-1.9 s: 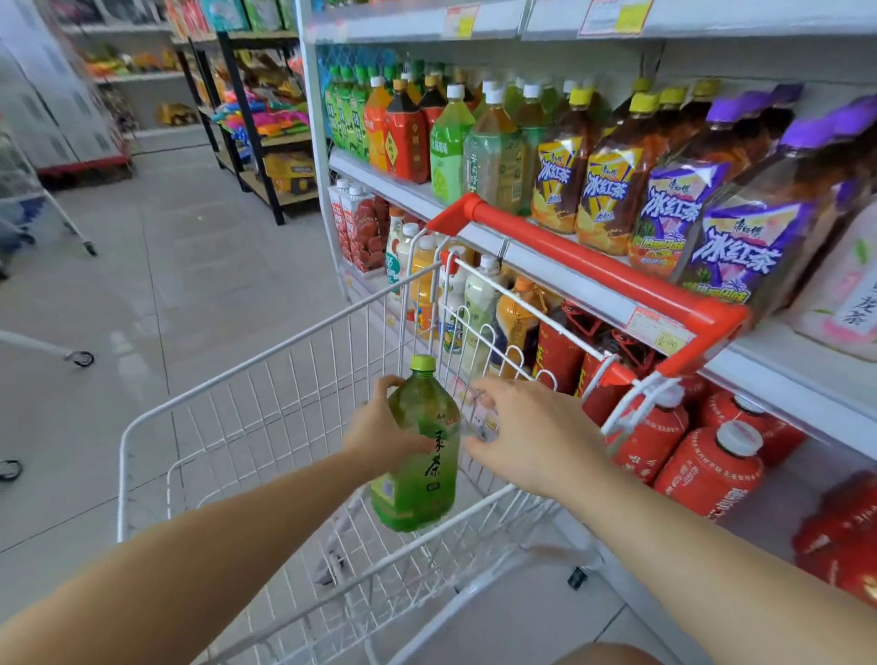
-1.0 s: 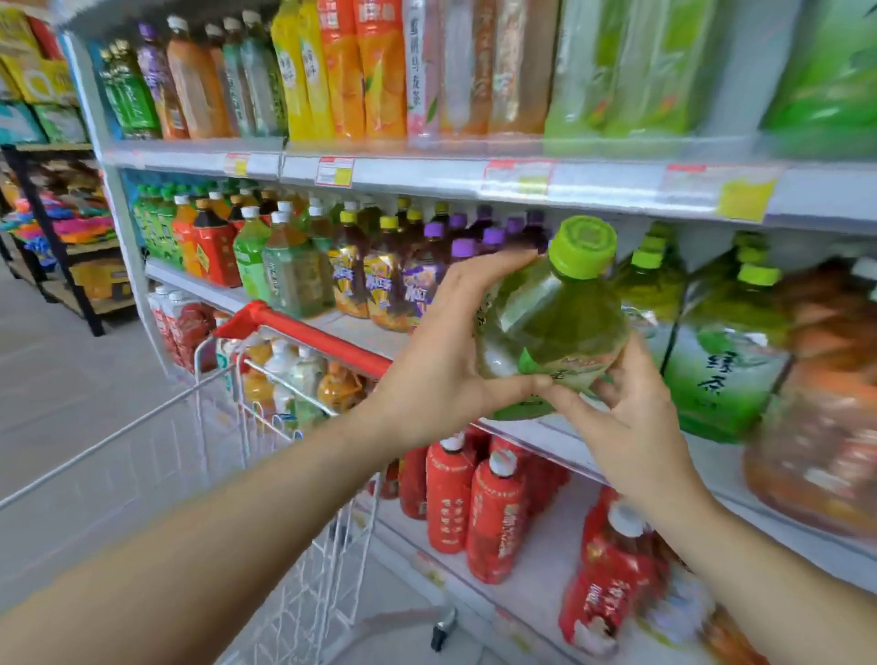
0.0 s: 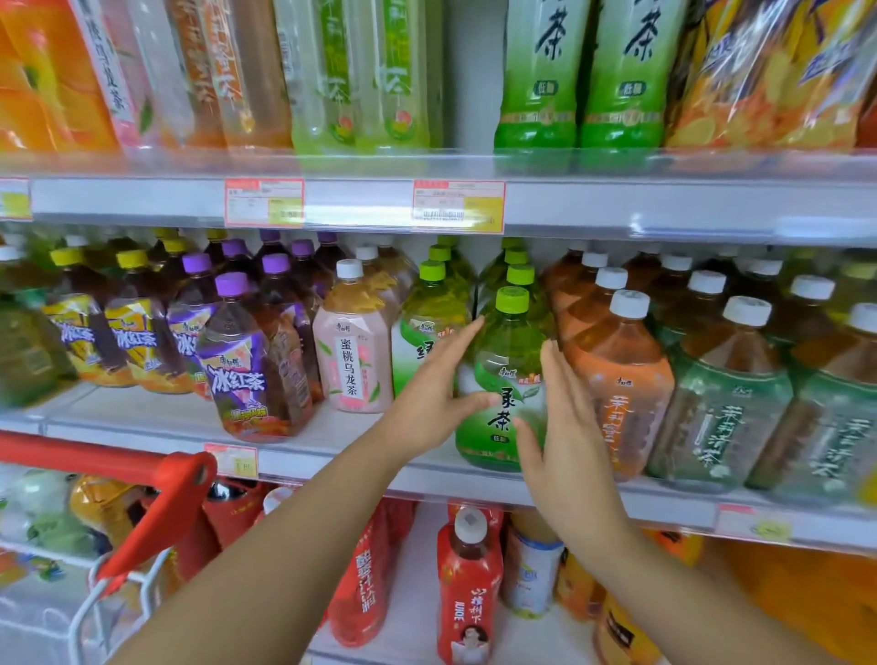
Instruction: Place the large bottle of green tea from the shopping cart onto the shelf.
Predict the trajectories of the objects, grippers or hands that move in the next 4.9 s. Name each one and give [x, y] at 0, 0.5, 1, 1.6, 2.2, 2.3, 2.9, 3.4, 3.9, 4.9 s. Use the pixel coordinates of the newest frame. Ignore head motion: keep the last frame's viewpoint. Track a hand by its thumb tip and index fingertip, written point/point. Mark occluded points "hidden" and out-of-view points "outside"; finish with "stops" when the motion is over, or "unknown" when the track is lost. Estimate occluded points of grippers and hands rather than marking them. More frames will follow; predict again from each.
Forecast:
large green tea bottle: [428, 340] [428, 340] [428, 340] [430, 339] [432, 345] [429, 351] [403, 378] [387, 377] [396, 378] [397, 372]
large green tea bottle: [443, 281] [443, 281] [443, 281] [443, 281] [443, 281] [443, 281] [443, 281] [421, 271] [439, 290] [434, 298]
left hand: [500, 394]/[484, 311] [517, 421]/[480, 338] [522, 422]/[471, 342] [434, 364]/[419, 290] [439, 282]/[419, 270] [443, 284]/[421, 274] [422, 308]/[405, 282] [416, 327]/[408, 295] stops
right hand: [509, 411]/[540, 338] [540, 390]/[498, 303] [550, 385]/[498, 304] [535, 396]/[483, 307] [531, 393]/[481, 302] [532, 399]/[481, 308] [513, 375]/[482, 314] [443, 301]/[425, 255] [430, 269]/[428, 259] [436, 249]/[440, 237]

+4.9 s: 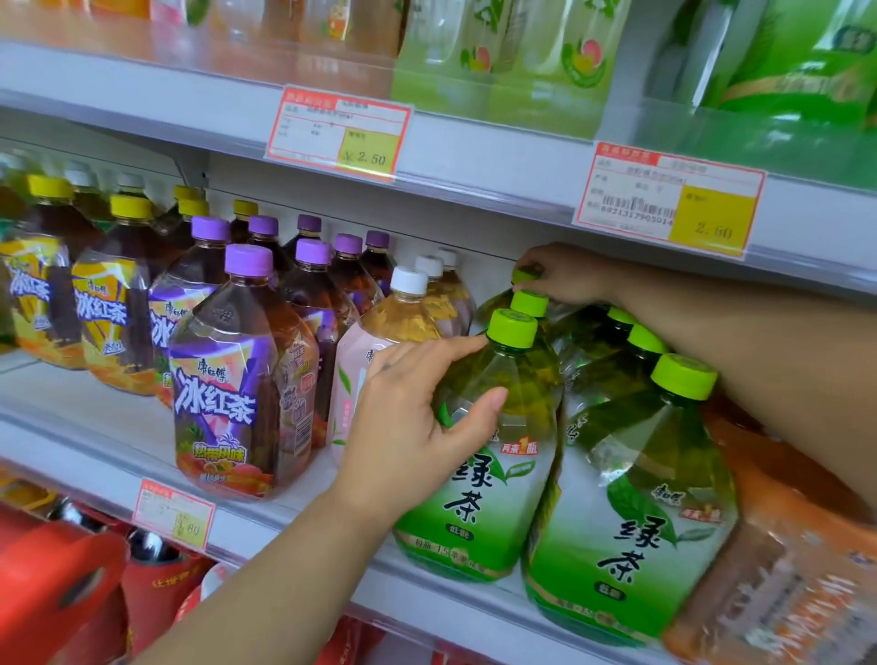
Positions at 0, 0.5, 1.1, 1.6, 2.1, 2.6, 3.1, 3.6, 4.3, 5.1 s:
large green tea bottle: [480, 455] [480, 458] [489, 457] [500, 462] [500, 461] [608, 325] stops
small green tea bottle: [809, 62] [809, 62] [809, 62] [809, 62] [809, 62] [809, 62] [758, 48] [732, 64] [757, 60] [724, 58]
left hand: [498, 381]/[490, 337] [500, 385]/[493, 338] [544, 429]/[483, 332] [562, 436]/[495, 331] [558, 470]/[495, 345] [832, 92]/[845, 22] outside [858, 47]/outside [872, 50]/outside [825, 6]/outside
right hand: [511, 283]/[515, 271] [522, 287]/[514, 265] [595, 352]/[582, 319] [580, 449]/[610, 345] [616, 583]/[632, 437] outside outside outside outside outside

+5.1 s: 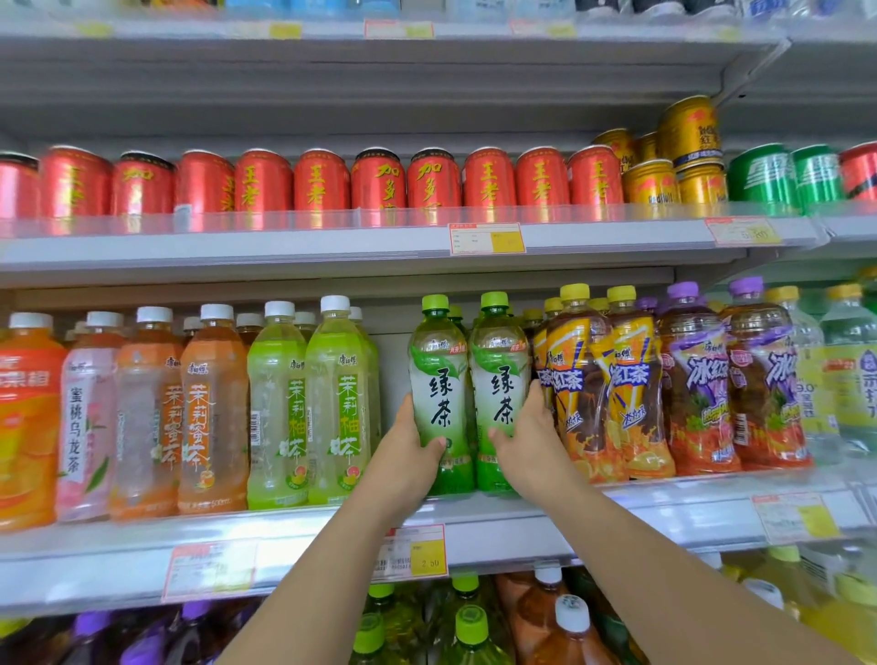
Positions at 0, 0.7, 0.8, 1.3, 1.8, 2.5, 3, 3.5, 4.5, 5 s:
small green tea bottle: [441, 398] [442, 403] [443, 398] [428, 401] [425, 395] [417, 403] [418, 402] [418, 402] [419, 400] [423, 395]
small green tea bottle: [499, 394] [501, 385] [501, 378] [500, 351] [497, 348] [487, 341] stops
small green tea bottle: hidden hidden hidden [456, 341] [456, 341] [438, 348] [440, 349] [434, 341] [429, 328] hidden
left hand: [445, 431]/[440, 390] [469, 403]/[407, 340] [468, 400]/[416, 329] [455, 399]/[388, 345] [445, 424]/[404, 376] [434, 433]/[393, 386] [431, 435]/[394, 390] [429, 436]/[390, 391] stops
right hand: [490, 426]/[533, 372] [480, 387]/[530, 326] [480, 391]/[529, 331] [490, 385]/[535, 333] [452, 373]/[437, 374] [458, 381]/[455, 396] [452, 387]/[438, 403] [457, 363]/[454, 374] [418, 294]/[429, 333] [423, 344]/[423, 345]

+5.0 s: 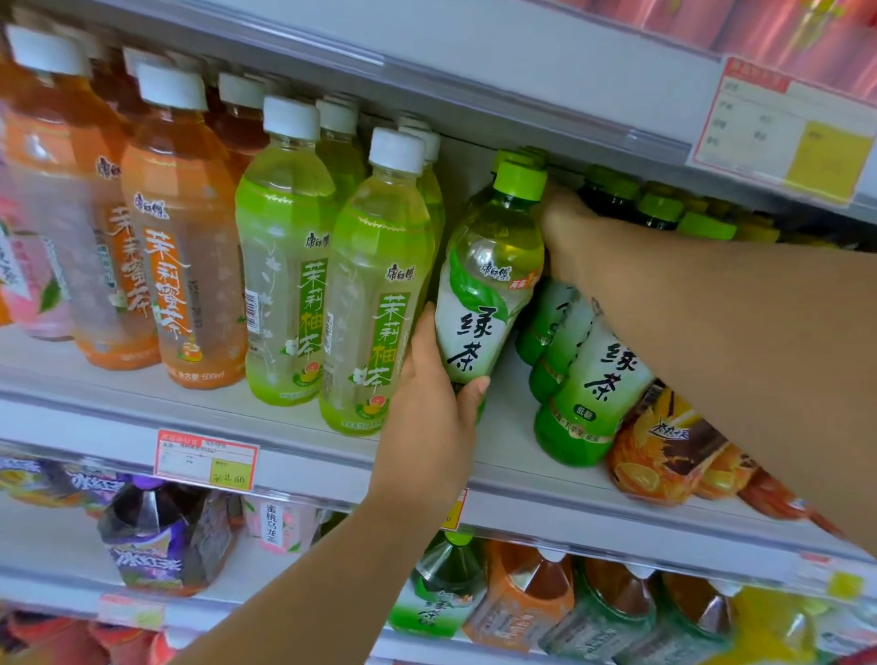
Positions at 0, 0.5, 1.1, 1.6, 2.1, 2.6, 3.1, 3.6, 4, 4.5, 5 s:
small green tea bottle: [485, 291] [481, 295] [481, 296] [482, 299] [503, 309] [505, 309] [506, 310] [513, 311] [513, 316] [531, 325] [561, 364]
small green tea bottle: [619, 354] [619, 354] [619, 354] [619, 354] [613, 332] [599, 329] [596, 330] [597, 331] [593, 337] [602, 346] [672, 395]
left hand: [480, 376]/[442, 293] [480, 377]/[441, 292] [481, 376]/[449, 294] [489, 378]/[454, 296] [510, 386]/[465, 302] [510, 385]/[468, 300] [518, 391]/[471, 284] [531, 388]/[490, 290] [514, 391]/[477, 305] [540, 431]/[507, 351] unknown
right hand: [505, 187]/[502, 183] [507, 191]/[513, 167] [500, 187]/[503, 183] [601, 336]/[590, 281] [549, 359]/[630, 336] [539, 373]/[595, 322] [543, 371]/[589, 323] [555, 376]/[592, 336] [557, 406]/[605, 364] [566, 444]/[587, 406] unknown

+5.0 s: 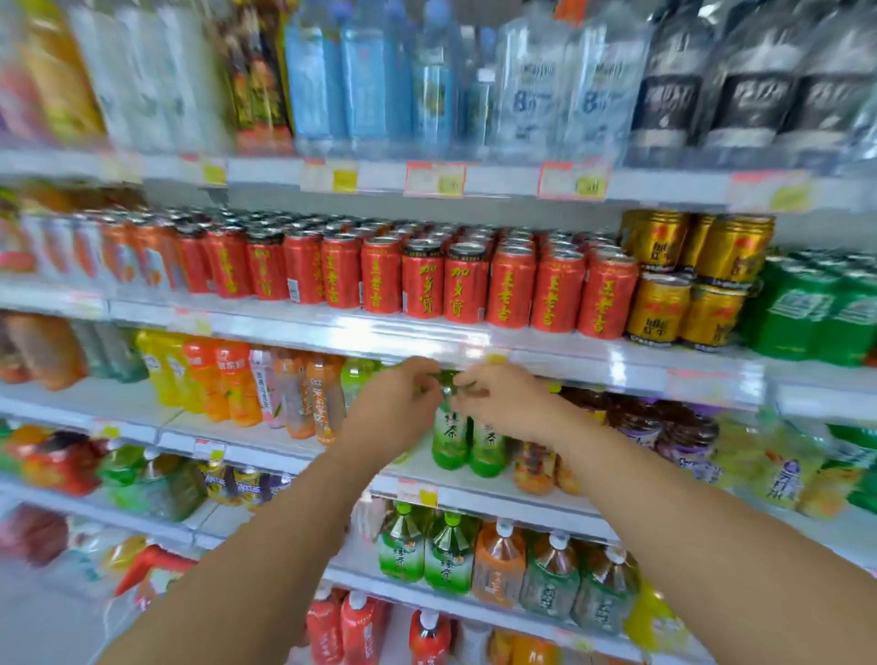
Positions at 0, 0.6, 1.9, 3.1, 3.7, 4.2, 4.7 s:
white-label tea bottle: [112, 75] [112, 75] [96, 62] [123, 75] [153, 85] [172, 81] [135, 75]
left hand: [437, 386]/[441, 367] [276, 175]/[288, 162] [87, 71]/[42, 16] [121, 76]/[69, 8] [147, 84]/[103, 29] [158, 65]/[146, 36] [129, 62]/outside
right hand: [444, 400]/[448, 387] [353, 124]/[346, 117] outside outside outside outside outside

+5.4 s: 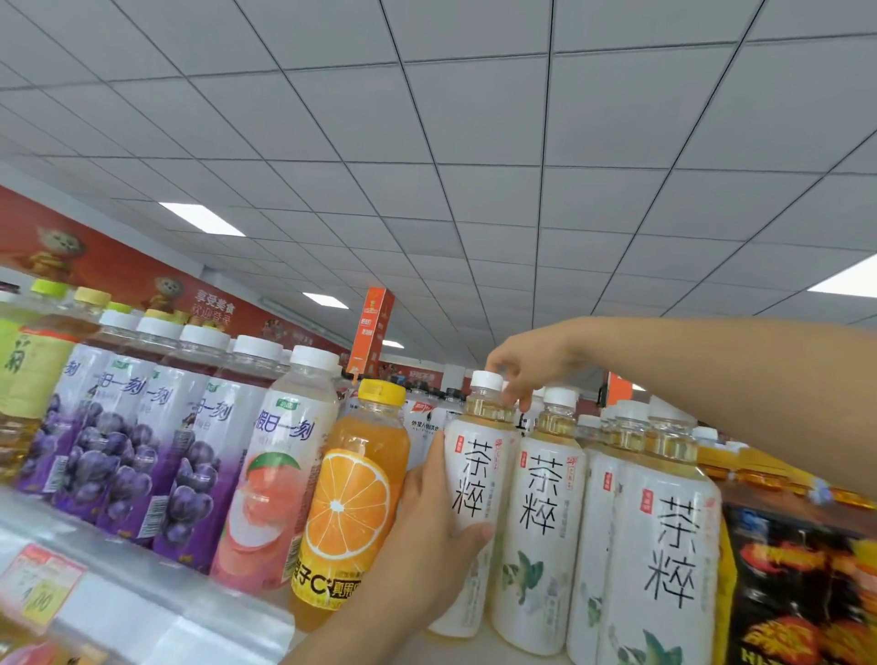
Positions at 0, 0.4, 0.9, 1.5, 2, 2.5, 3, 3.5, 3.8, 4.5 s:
white-label tea bottle: [471, 505] [479, 488] [486, 488] [511, 532] [499, 539] [480, 549] [483, 555] [502, 564] stops
white-label tea bottle: [540, 524] [540, 524] [540, 524] [540, 524] [540, 524] [547, 525] [543, 544] [555, 543] [549, 560] [568, 564]
white-label tea bottle: [662, 562] [662, 562] [662, 562] [614, 562] [629, 554] [629, 554] [629, 554] [638, 560] [662, 593] [686, 590]
left hand: [490, 518]/[457, 416] [497, 506]/[464, 419] [494, 501]/[473, 421] [523, 490]/[499, 426] [510, 551]/[459, 427] [485, 550]/[440, 425] [482, 549]/[453, 426] [624, 557]/[540, 418] [618, 484]/[547, 372] [547, 361]/[549, 320]
right hand: [497, 401]/[492, 390] [506, 399]/[496, 388] [540, 349]/[541, 353] [597, 405]/[585, 399] [517, 375]/[525, 375] [538, 397]/[541, 384] [546, 348]/[542, 363] [615, 409]/[625, 418] [626, 403]/[626, 413] [619, 352]/[612, 359]

